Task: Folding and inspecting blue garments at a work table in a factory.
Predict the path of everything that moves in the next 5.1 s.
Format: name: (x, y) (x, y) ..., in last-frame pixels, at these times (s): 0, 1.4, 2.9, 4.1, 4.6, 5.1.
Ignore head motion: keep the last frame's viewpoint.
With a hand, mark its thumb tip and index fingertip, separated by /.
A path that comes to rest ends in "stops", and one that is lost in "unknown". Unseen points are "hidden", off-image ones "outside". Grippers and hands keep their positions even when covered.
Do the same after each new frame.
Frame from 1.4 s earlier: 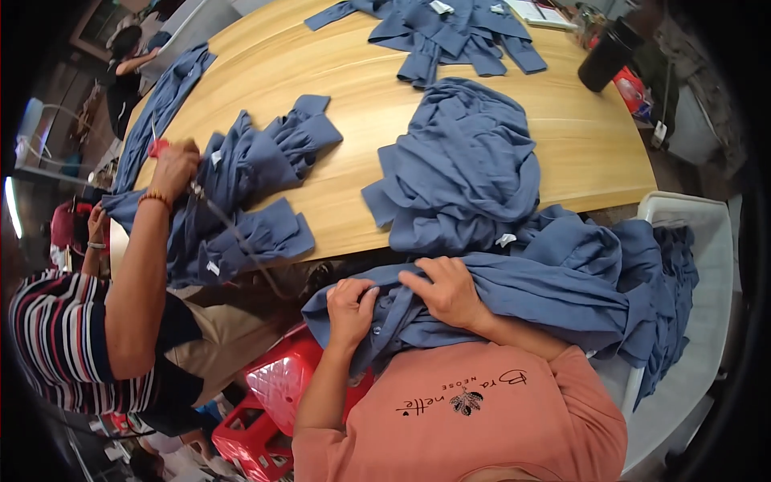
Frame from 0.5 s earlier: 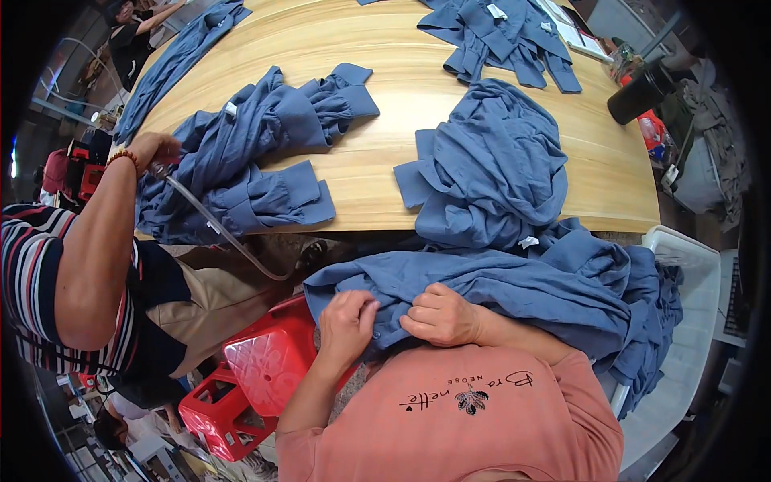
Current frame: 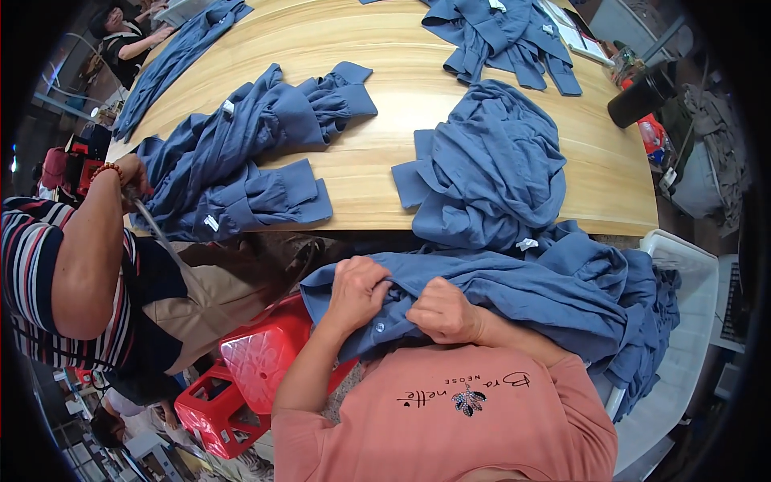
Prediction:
left hand: (387, 285)/(387, 278) (400, 294)/(402, 295) (372, 294)/(374, 286) (379, 286)/(373, 287) (384, 299)/(383, 281) (378, 280)/(375, 278)
right hand: (418, 322)/(415, 319) (413, 309)/(409, 302) (410, 288)/(411, 284) (410, 309)/(404, 303) stops

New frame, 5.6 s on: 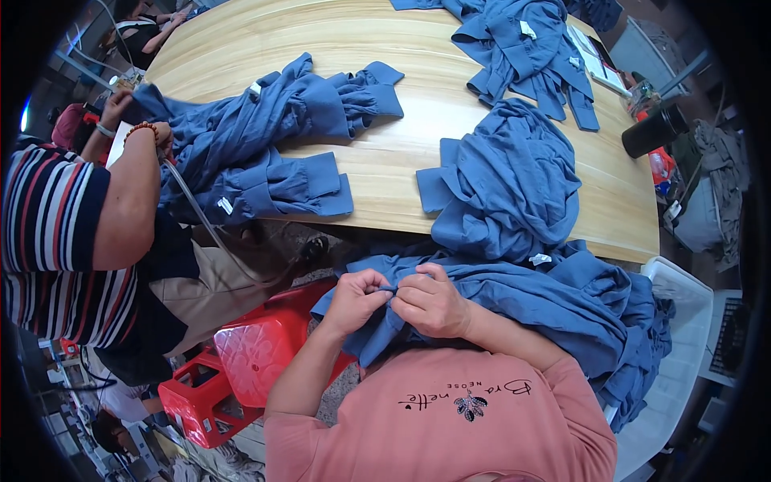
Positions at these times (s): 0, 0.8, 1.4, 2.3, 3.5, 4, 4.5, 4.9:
blue button-up shirt: (506, 299) (504, 299) (506, 303) (508, 310) (455, 314) (455, 314) hidden hidden
blue button-up shirt: (506, 183) (506, 183) (506, 183) (506, 183) (551, 183) (640, 256) (562, 338) (481, 321)
left hand: (389, 292)/(388, 294) (388, 300)/(391, 297) (382, 301)/(384, 296) (389, 302)/(393, 296) (519, 176)/(521, 169) unknown
right hand: (406, 309)/(400, 303) (404, 317)/(401, 309) (400, 316)/(402, 308) (410, 306)/(409, 300) (547, 237)/(557, 226) (454, 274)/(452, 242) (547, 393)/(556, 374) (506, 367)/(512, 342)

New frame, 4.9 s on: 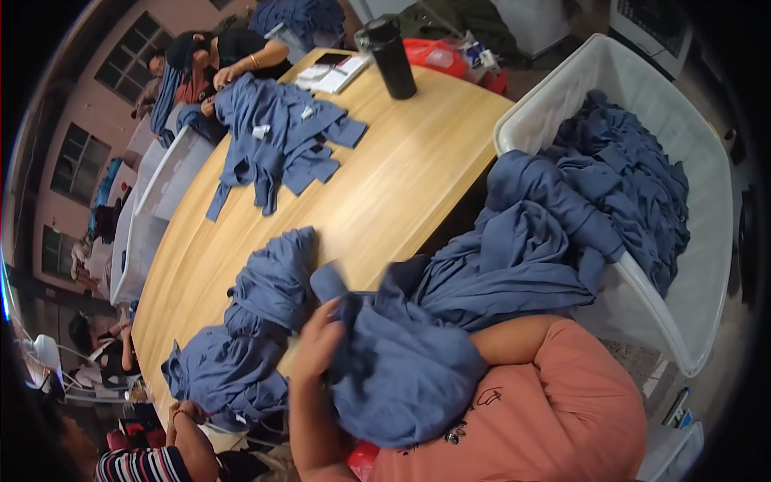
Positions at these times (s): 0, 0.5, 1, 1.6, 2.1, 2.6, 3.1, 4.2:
blue button-up shirt: (404, 361) (452, 339) (461, 297) (450, 306) (444, 299) (452, 293) stops
left hand: (342, 323)/(339, 302) (318, 336)/(310, 342) (380, 393)/(373, 394) (332, 380)/(331, 381) (345, 383)/(339, 379) (407, 373)/(412, 356) (401, 354)/(404, 349) (404, 350)/(410, 353)
right hand: (458, 368)/(445, 348) (511, 322)/(498, 298) (429, 376)/(395, 354) (418, 351)/(401, 343) (417, 375)/(399, 372) (412, 362)/(395, 365) (417, 372)/(405, 377) (414, 360)/(408, 360)

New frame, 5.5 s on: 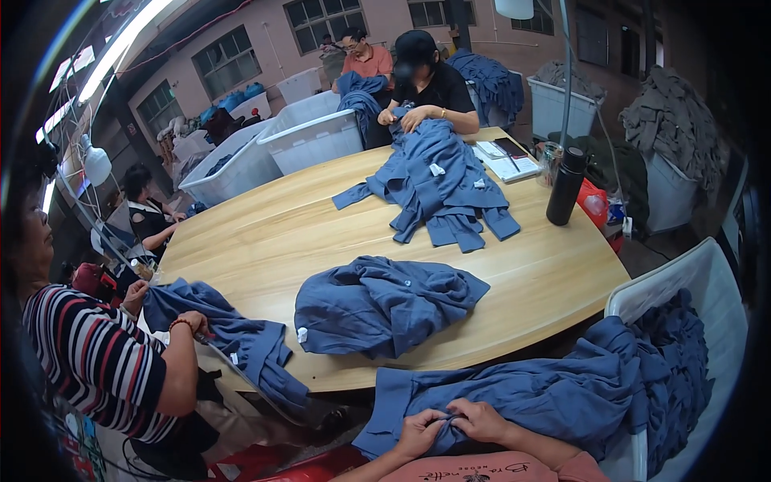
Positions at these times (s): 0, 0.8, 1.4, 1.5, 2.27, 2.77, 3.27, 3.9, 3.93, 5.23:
blue button-up shirt: (518, 398) (512, 402) (500, 403) stops
left hand: (443, 421)/(445, 416) (420, 414)/(419, 411) (420, 423)/(421, 422) (422, 425)/(423, 424) (425, 422)/(428, 422) (426, 418)/(428, 424) (427, 423)/(429, 421) (427, 424)/(428, 419) (427, 424)/(427, 419) (405, 433)/(406, 429)
right hand: (450, 422)/(452, 418) (458, 404)/(458, 399) (435, 431)/(429, 429) (435, 429)/(429, 426) (435, 429)/(430, 427) (436, 427)/(431, 424) (436, 422)/(431, 418) (436, 423)/(435, 420) (436, 423)/(434, 420) (428, 433)/(416, 430)

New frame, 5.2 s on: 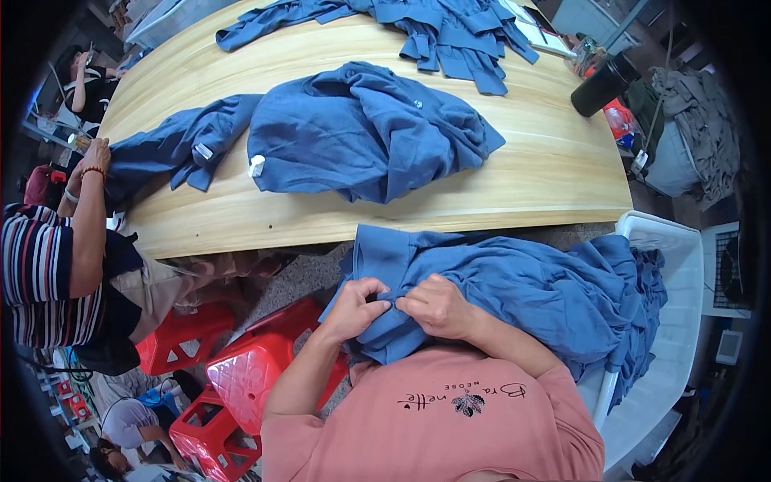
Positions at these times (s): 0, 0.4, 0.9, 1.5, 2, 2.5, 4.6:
blue button-up shirt: (500, 289) (502, 290) (500, 289) (503, 288) (502, 288) (498, 290) (455, 399)
blue button-up shirt: (369, 133) (369, 133) (369, 133) (369, 133) (369, 133) (369, 133) (532, 275)
left hand: (385, 306)/(386, 300) (389, 308)/(389, 304) (400, 303)/(400, 303) (386, 301)/(386, 295) (384, 297)/(387, 292) (387, 290)/(388, 287) (328, 264)/(334, 229)
right hand: (414, 311)/(402, 306) (418, 312)/(406, 305) (415, 324)/(408, 319) (403, 305)/(399, 300) (404, 298)/(396, 290) (404, 293)/(408, 289) (553, 355)/(569, 334)

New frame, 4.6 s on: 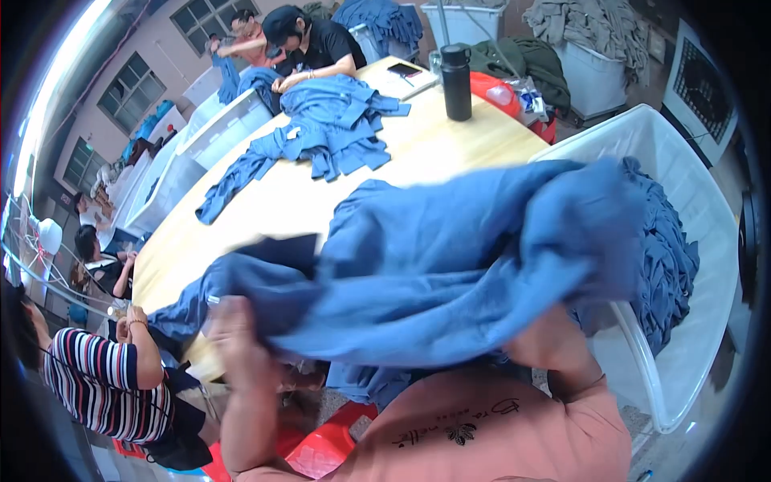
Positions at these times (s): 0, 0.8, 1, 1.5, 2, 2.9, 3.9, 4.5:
blue button-up shirt: (440, 271) (431, 290) (441, 294) (440, 283) stops
left hand: (241, 310)/(238, 296) (347, 353)/(350, 334) (355, 364)/(353, 362) (381, 305)/(378, 290) (385, 313)/(390, 304) (393, 324)/(392, 327) (388, 321)/(388, 315) (382, 315)/(381, 309)
right hand: (495, 317)/(491, 292) (417, 295)/(409, 287) (420, 315)/(415, 307) (400, 331)/(386, 320) (407, 332)/(395, 324) (408, 331)/(400, 325) (403, 315)/(392, 312) (402, 313)/(394, 306)

